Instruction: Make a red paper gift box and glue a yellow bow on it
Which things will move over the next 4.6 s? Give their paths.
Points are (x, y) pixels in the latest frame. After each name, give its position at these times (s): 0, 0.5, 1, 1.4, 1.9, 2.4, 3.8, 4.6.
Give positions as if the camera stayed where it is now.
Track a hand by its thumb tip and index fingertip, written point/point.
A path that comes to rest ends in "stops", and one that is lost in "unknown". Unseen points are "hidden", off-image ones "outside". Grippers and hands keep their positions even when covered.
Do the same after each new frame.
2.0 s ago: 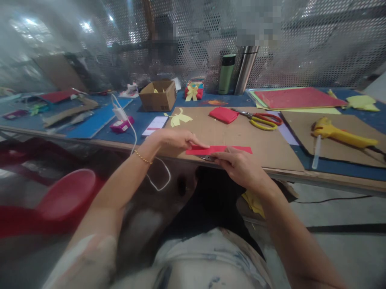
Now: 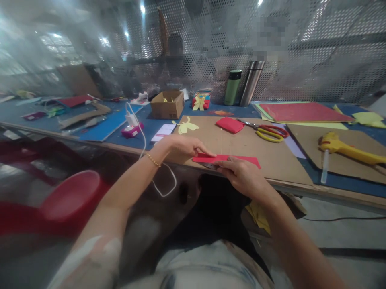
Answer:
metal craft knife: (212, 167) (214, 169) (261, 138) (263, 138) (269, 141) stops
narrow folded red paper strip: (227, 159) (227, 160) (228, 159) (233, 159) (226, 163) (219, 136) (225, 100) (234, 155)
flat red paper strip: hidden hidden hidden hidden hidden hidden (189, 134) (182, 140)
left hand: (194, 156)/(213, 158) (195, 155)/(213, 159) (201, 164)/(210, 157) (212, 159)/(215, 153) (216, 171)/(218, 156) (209, 140)/(208, 145) (180, 138)/(178, 139) (212, 150)/(212, 155)
right hand: (219, 167)/(212, 167) (219, 172)/(210, 170) (267, 141)/(261, 146) (264, 142)/(260, 144) (244, 173)/(233, 166) (227, 134)/(225, 137) (227, 97)/(232, 98) (264, 151)/(253, 143)

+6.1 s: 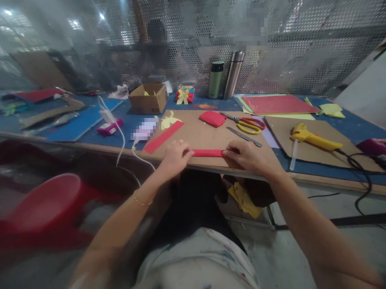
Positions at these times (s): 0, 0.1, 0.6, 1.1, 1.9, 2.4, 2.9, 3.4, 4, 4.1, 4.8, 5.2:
narrow folded red paper strip: (208, 153) (208, 153) (208, 153) (208, 153) (207, 153) (205, 153) (210, 154) (213, 152) (220, 153) (218, 152) (218, 152) (208, 152)
left hand: (190, 152)/(188, 157) (190, 153)/(187, 156) (189, 152)/(188, 155) (188, 151)/(187, 156) (187, 151)/(185, 153) (185, 150)/(185, 152) (190, 154)/(206, 151) (193, 158)/(204, 151) (193, 158)/(213, 151) (195, 158)/(212, 152) (196, 157)/(213, 152) (185, 162)/(195, 154)
right hand: (225, 151)/(227, 158) (225, 152)/(227, 157) (223, 153)/(230, 157) (223, 150)/(233, 156) (225, 151)/(232, 156) (225, 152)/(232, 156) (224, 151)/(232, 156) (225, 150)/(233, 155) (242, 140)/(242, 146) (231, 149)/(228, 149) (224, 167)/(229, 146) (216, 165)/(215, 160)

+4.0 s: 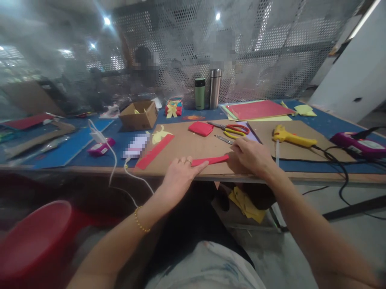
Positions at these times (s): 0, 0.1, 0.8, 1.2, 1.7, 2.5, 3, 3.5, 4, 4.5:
narrow folded red paper strip: (212, 160) (210, 159) (210, 159) (200, 161) (198, 162) (194, 162) stops
left hand: (187, 168)/(205, 160) (188, 168)/(204, 160) (189, 167)/(206, 160) (179, 173)/(188, 164) (181, 174)/(186, 165) (174, 168)/(176, 165) (176, 163)/(183, 161) (177, 159)/(183, 159) (178, 162)/(182, 161) (177, 162)/(179, 159)
right hand: (231, 146)/(232, 151) (220, 156)/(219, 156) (216, 174)/(219, 153) (209, 173)/(208, 167) (213, 167)/(216, 175) (216, 165)/(215, 169) (218, 167)/(214, 170) stops

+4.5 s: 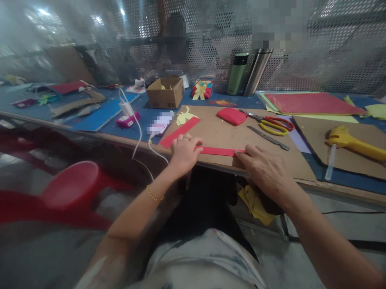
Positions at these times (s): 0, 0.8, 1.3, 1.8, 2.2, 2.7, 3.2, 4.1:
narrow folded red paper strip: (218, 151) (221, 151) (221, 150) (226, 150) (225, 150) (223, 148) (224, 148) (228, 149)
left hand: (199, 147)/(201, 144) (202, 162)/(209, 152) (198, 162)/(203, 151) (208, 151)/(207, 153) (208, 147)/(207, 152) (207, 144)/(205, 150) (206, 145)/(206, 146) (214, 146)/(215, 149)
right hand: (247, 163)/(239, 162) (247, 162)/(240, 164) (246, 163)/(243, 167) (246, 153)/(247, 162) (244, 151)/(242, 158) (243, 145)/(241, 152) (241, 147)/(243, 152) (243, 146)/(245, 151)

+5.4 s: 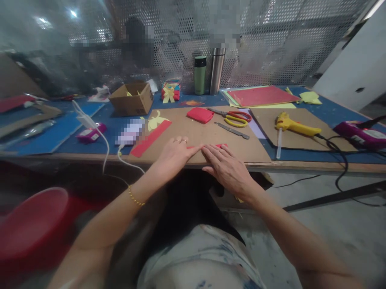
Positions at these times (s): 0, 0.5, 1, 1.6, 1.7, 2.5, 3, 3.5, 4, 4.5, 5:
narrow folded red paper strip: (203, 147) (202, 147) (202, 148) (202, 148) (203, 146) (205, 149) (205, 147) (205, 148) (196, 148) stops
left hand: (188, 152)/(199, 145) (187, 152)/(199, 145) (188, 152)/(201, 145) (188, 152)/(201, 145) (188, 151)/(201, 145) (188, 151)/(201, 145) (187, 151)/(200, 144) (186, 151)/(201, 144) (188, 152)/(191, 150) (182, 153)/(188, 146) (179, 158)/(186, 148)
right hand: (202, 167)/(199, 149) (195, 167)/(198, 147) (201, 164)/(201, 148) (199, 164)/(202, 150) (199, 164)/(202, 149) (208, 164)/(212, 148) (206, 165)/(212, 148) (208, 163)/(212, 148) (194, 166)/(191, 143) (194, 165)/(189, 149) (196, 165)/(191, 149)

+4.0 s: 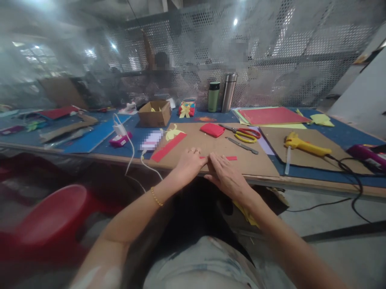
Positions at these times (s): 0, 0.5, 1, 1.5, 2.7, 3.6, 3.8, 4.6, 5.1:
narrow folded red paper strip: (208, 158) (207, 157) (206, 158) (206, 158) (204, 158) (198, 151) (202, 135) (198, 147) (198, 150)
left hand: (200, 161)/(203, 160) (195, 161)/(201, 156) (192, 166)/(199, 157) (191, 166)/(197, 157) (179, 163)/(183, 149) (190, 149)/(191, 153) (193, 129)/(191, 129) (219, 131)/(212, 137) (220, 131)/(213, 139)
right hand: (205, 175)/(204, 153) (206, 174)/(202, 158) (207, 174)/(203, 158) (207, 174)/(203, 159) (207, 174)/(202, 160) (209, 152)/(208, 158) (203, 137)/(209, 144) (208, 126)/(213, 132) (209, 129)/(218, 134)

